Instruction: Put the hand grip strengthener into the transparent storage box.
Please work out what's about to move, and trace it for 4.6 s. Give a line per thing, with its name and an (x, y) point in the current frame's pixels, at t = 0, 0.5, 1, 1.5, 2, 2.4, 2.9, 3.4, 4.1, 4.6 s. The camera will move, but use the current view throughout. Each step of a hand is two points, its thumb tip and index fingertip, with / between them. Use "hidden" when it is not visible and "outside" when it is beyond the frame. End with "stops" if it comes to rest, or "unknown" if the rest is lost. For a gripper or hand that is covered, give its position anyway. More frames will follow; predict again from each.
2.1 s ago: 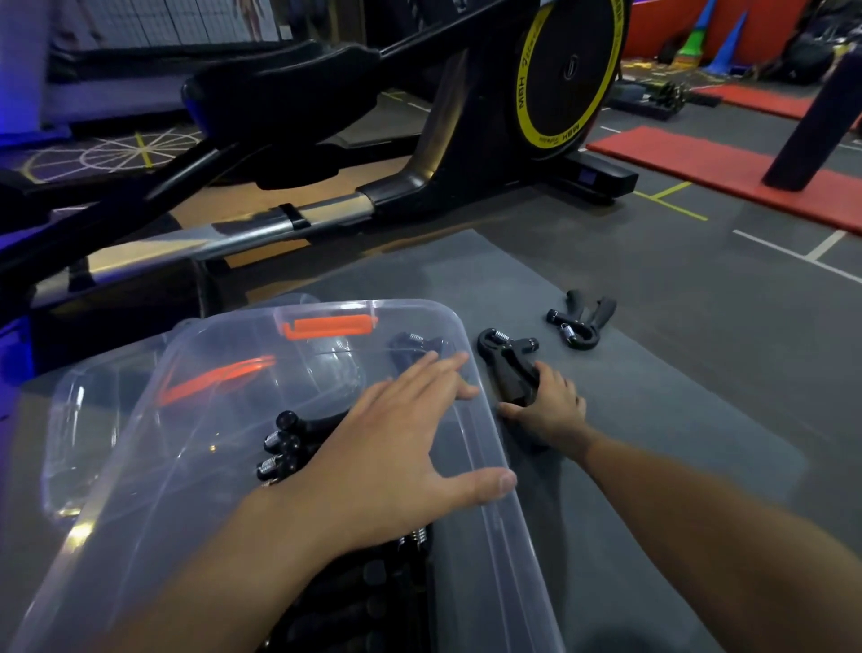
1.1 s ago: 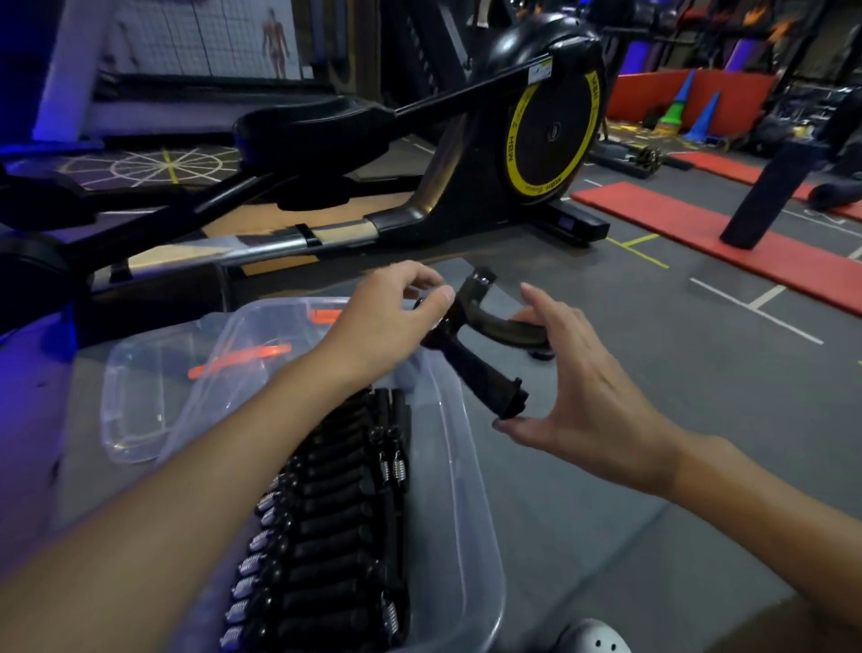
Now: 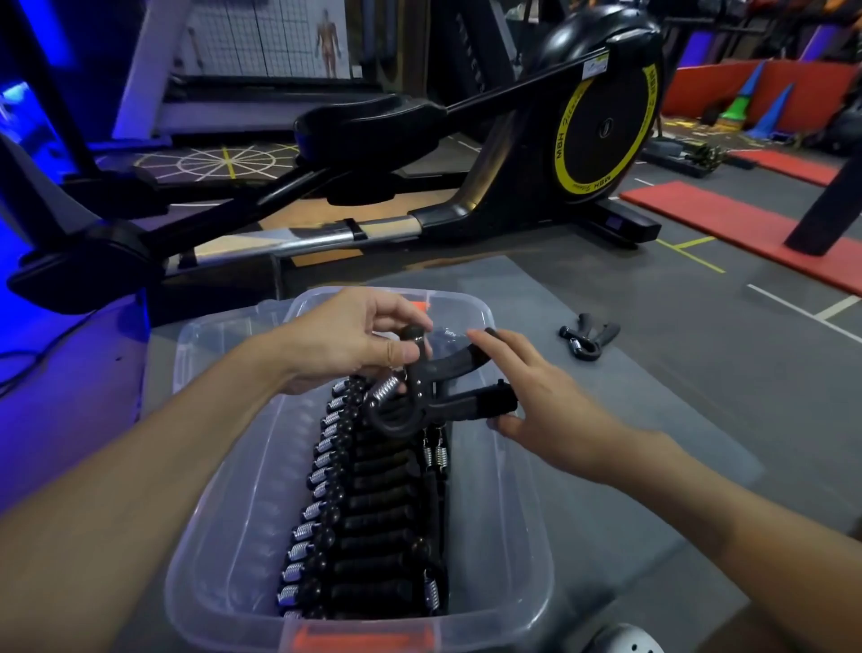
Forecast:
black hand grip strengthener: (434, 392) (441, 430) (456, 523) (451, 551) (452, 530) stops
black hand grip strengthener: (450, 348) (450, 348) (450, 348) (450, 348) (450, 348) (450, 348) (468, 344) (482, 355) (527, 304) (421, 319)
left hand: (415, 354)/(429, 333) (445, 447)/(434, 410) (474, 567)/(460, 528) (449, 587)/(449, 544) (475, 397)/(472, 399) (505, 321)/(487, 288) (503, 318)/(486, 292) (502, 321)/(486, 294) (459, 312)/(452, 289) (335, 344)/(334, 319)
right hand: (490, 415)/(469, 326) (472, 387)/(486, 335) (467, 406)/(475, 354) (463, 409)/(469, 360) (507, 348)/(508, 325) (493, 366)/(504, 343) (459, 356)/(467, 327) (478, 387)/(485, 338) (529, 348)/(543, 298) (434, 378)/(442, 283)

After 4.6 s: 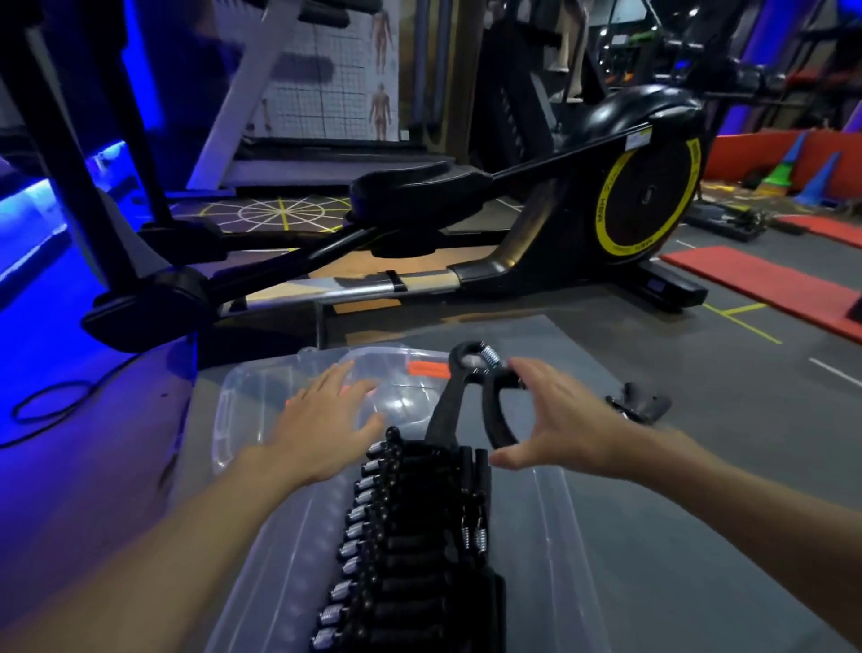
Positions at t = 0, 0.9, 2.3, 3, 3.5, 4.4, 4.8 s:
black hand grip strengthener: (474, 393) (426, 473) hidden (436, 482) stops
black hand grip strengthener: (638, 405) (638, 405) (638, 416) (615, 376) (445, 475) (430, 428) (425, 504)
left hand: (384, 412)/(381, 381) (373, 420)/(371, 385) (576, 405)/(573, 379) (525, 399)/(534, 361) (407, 422)/(427, 390) (393, 405)/(410, 422) (402, 519)/(406, 462)
right hand: (486, 459)/(495, 356) (438, 518)/(446, 411) (611, 428)/(633, 418) (629, 415)/(633, 363) (501, 512)/(465, 467) (454, 444)/(466, 420) (457, 509)/(464, 500)

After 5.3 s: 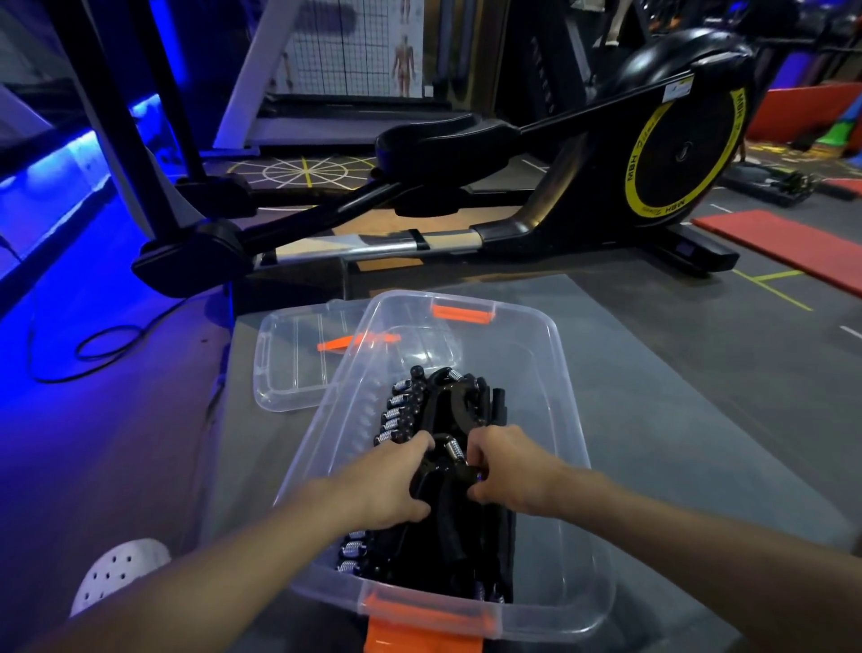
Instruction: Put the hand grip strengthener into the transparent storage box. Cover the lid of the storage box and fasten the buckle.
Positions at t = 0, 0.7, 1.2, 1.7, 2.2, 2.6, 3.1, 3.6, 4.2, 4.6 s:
black hand grip strengthener: (442, 491) (484, 506) (484, 506) (484, 506) (484, 506) (484, 506) (484, 506) (484, 506) (484, 506) hidden
transparent storage box: (447, 464) (447, 464) (450, 460) (485, 456) (490, 460) stops
clear lid with orange handle: (357, 349) (357, 349) (357, 349) (357, 349) (357, 349) (353, 354) (300, 351) (278, 300) (450, 331) (501, 367)
left hand: (429, 507)/(434, 444) (413, 404)/(407, 410) (398, 376)/(405, 402) (429, 379)/(426, 408) (333, 379)/(329, 359) (345, 404)/(336, 392) (313, 386)/(323, 360) (294, 313)/(282, 291) (400, 408)/(417, 379) (383, 392)/(417, 365)
right hand: (471, 490)/(473, 469) (519, 448)/(527, 406) (505, 472)/(544, 381) (529, 440)/(554, 346) (507, 362)/(530, 318) (511, 360)/(530, 322) (512, 358)/(533, 319) (514, 356)/(534, 319) (593, 350)/(616, 334) (606, 459)/(648, 422)

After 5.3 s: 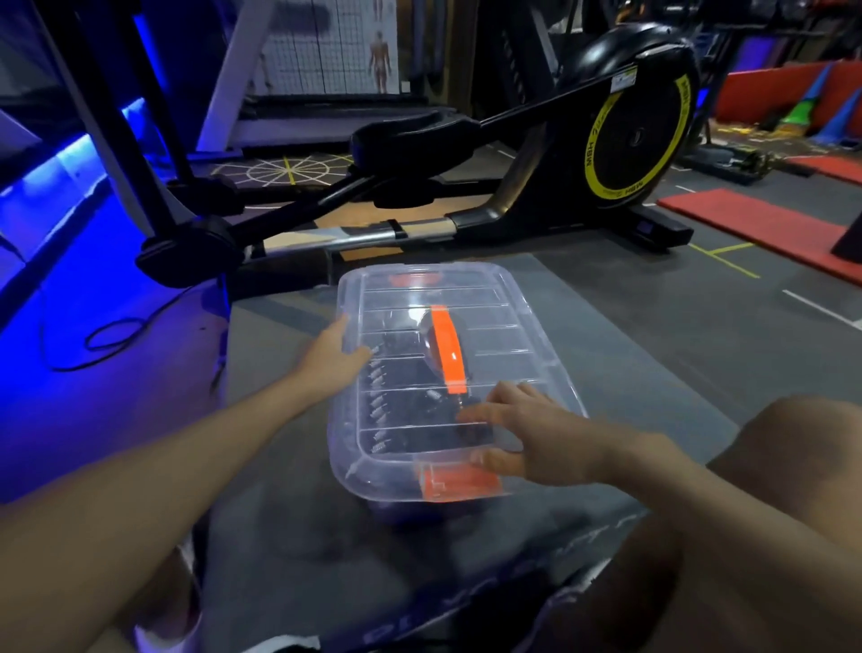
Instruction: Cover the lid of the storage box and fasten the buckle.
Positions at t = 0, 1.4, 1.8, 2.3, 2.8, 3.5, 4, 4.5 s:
transparent storage box: (451, 404) (475, 365) (475, 350) (475, 350) (475, 350) (483, 344) (494, 340) (494, 339)
clear lid with orange handle: (447, 357) (476, 321) (478, 319) (478, 319) (478, 319) (494, 295) (501, 292) (501, 291)
left hand: (365, 347)/(353, 315) (433, 347)/(403, 328) (586, 446)/(557, 396) (566, 412)/(547, 403) (507, 457)/(517, 398) (401, 278)/(393, 270) (401, 265)/(376, 301) (395, 276)/(385, 298)
right hand: (469, 456)/(453, 414) (609, 326)/(613, 343) (618, 359)/(626, 370) (579, 398)/(585, 357) (553, 380)/(581, 371) (596, 318)/(598, 322) (599, 295)/(598, 300) (587, 293)/(596, 298)

